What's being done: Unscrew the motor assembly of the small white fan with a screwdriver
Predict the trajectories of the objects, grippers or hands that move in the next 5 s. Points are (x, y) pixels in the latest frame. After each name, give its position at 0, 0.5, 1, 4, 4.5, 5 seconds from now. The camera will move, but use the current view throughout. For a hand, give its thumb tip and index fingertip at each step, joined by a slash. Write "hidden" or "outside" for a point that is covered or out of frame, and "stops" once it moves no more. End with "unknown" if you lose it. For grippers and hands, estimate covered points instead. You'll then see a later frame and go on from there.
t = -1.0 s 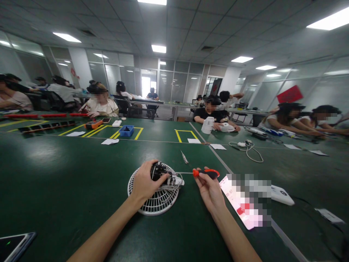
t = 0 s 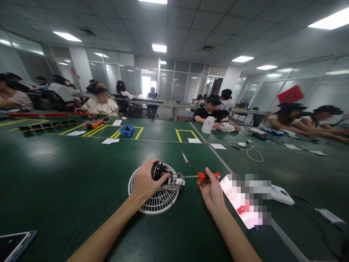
small white fan grille with motor: (154, 188) (154, 188) (154, 188) hidden hidden (52, 191)
red and black screwdriver: (204, 176) (203, 183) (202, 187) (196, 182) stops
right hand: (204, 166)/(207, 172) (201, 168)/(203, 173) (202, 166)/(196, 171) (191, 174)/(192, 173) (190, 178)/(193, 176) (190, 178)/(193, 172)

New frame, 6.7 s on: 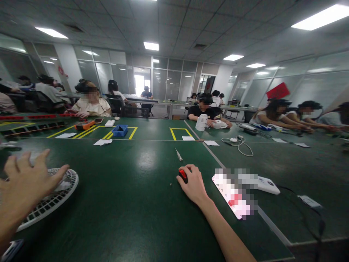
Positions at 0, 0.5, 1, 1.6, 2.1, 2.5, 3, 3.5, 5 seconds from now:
small white fan grille with motor: (41, 196) (93, 183) (117, 176) (154, 178) stops
right hand: (178, 176)/(178, 170) (173, 183)/(169, 185) (172, 184)/(169, 186) (182, 171)/(179, 173) (174, 167)/(173, 169) (162, 177)/(161, 181) (161, 179)/(161, 182) (174, 169)/(176, 176) (183, 166)/(188, 166)

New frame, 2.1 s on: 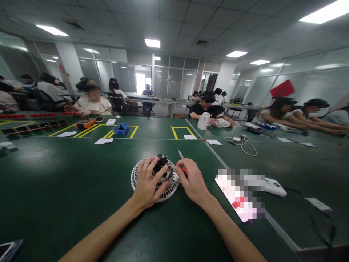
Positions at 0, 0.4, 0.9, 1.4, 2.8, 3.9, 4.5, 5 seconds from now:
left hand: (164, 181)/(167, 167) (160, 181)/(162, 176) (161, 181)/(163, 179) (159, 178)/(160, 177) (158, 177)/(158, 177) (155, 175)/(159, 170) stops
right hand: (176, 167)/(175, 170) (163, 178)/(162, 182) (163, 180)/(162, 183) (176, 170)/(178, 177) (185, 166)/(190, 167) (200, 163)/(200, 162) stops

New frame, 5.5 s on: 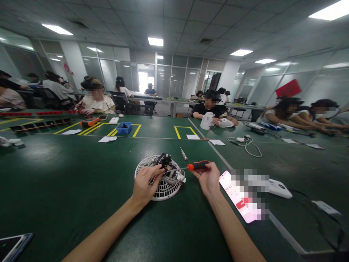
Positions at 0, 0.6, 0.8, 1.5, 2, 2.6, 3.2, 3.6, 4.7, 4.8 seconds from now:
small white fan grille with motor: (159, 177) (159, 176) (159, 177) (159, 177) (159, 176) (159, 177) (152, 184) stops
red and black screwdriver: (194, 167) (193, 166) (193, 165) (192, 165) (193, 166) (203, 165) (200, 166) (197, 167) stops
left hand: (161, 173)/(161, 166) (160, 173)/(163, 169) (160, 174)/(163, 169) (160, 174)/(162, 169) (161, 175)/(164, 169) (163, 172)/(158, 156) (162, 170)/(155, 158) (162, 169)/(154, 156) (162, 169)/(153, 159) (162, 169)/(152, 159)
right hand: (205, 163)/(204, 162) (203, 161)/(204, 161) (201, 158)/(204, 161) (198, 162)/(201, 158) (195, 158)/(201, 159) (206, 157)/(213, 160) (202, 158)/(209, 162) (199, 158)/(206, 163) (199, 164)/(205, 165) (198, 163)/(204, 164)

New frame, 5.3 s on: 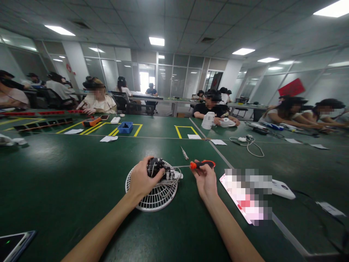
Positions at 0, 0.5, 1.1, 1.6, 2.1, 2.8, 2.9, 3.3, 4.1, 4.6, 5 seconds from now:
right hand: (199, 163)/(204, 163) (200, 161)/(203, 162) (199, 163)/(202, 163) (200, 162)/(202, 162) (197, 160)/(199, 163) (196, 157)/(199, 162) (196, 157)/(198, 162) (198, 161)/(200, 162) (195, 158)/(197, 163) (194, 161)/(198, 162) (196, 158)/(200, 162)

